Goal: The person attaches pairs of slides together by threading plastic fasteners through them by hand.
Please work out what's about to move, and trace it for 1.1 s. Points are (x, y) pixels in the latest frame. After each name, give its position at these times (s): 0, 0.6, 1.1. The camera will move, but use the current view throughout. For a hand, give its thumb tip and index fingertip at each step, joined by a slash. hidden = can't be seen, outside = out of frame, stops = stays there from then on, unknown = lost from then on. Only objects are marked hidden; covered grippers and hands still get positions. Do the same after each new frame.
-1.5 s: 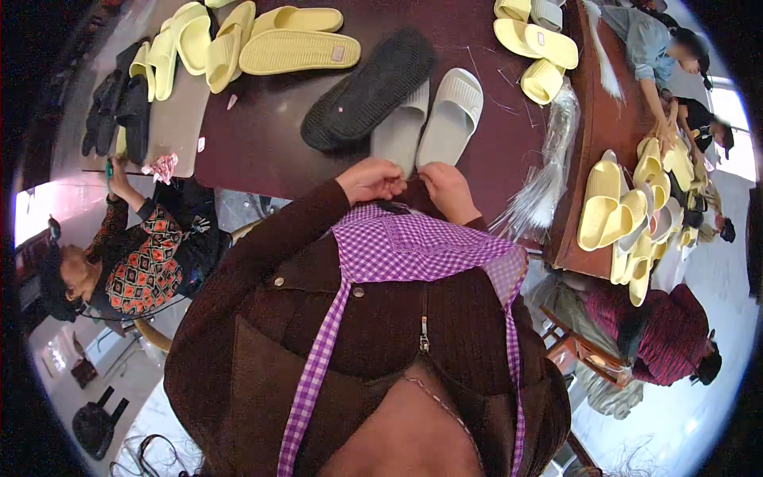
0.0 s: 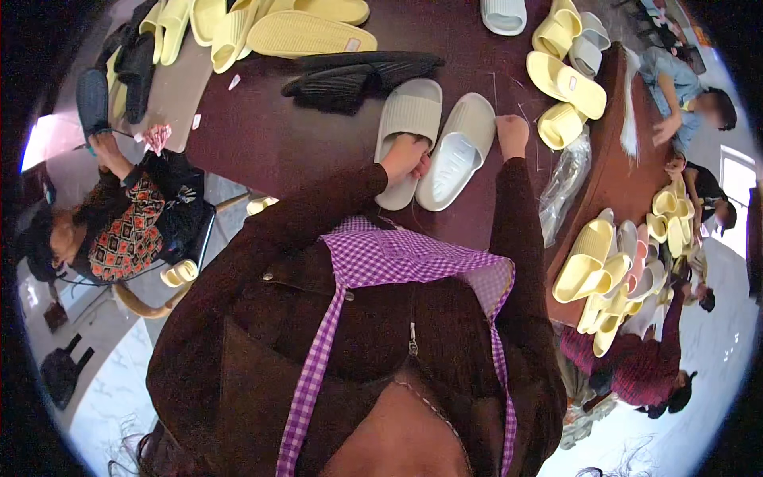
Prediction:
light grey slide: (407, 141) (396, 152) (400, 157)
left hand: (426, 144)/(427, 157) (416, 158)/(418, 166) (418, 157)/(418, 159)
right hand: (494, 113)/(500, 119) (438, 107)/(437, 112) (438, 114)/(437, 115)

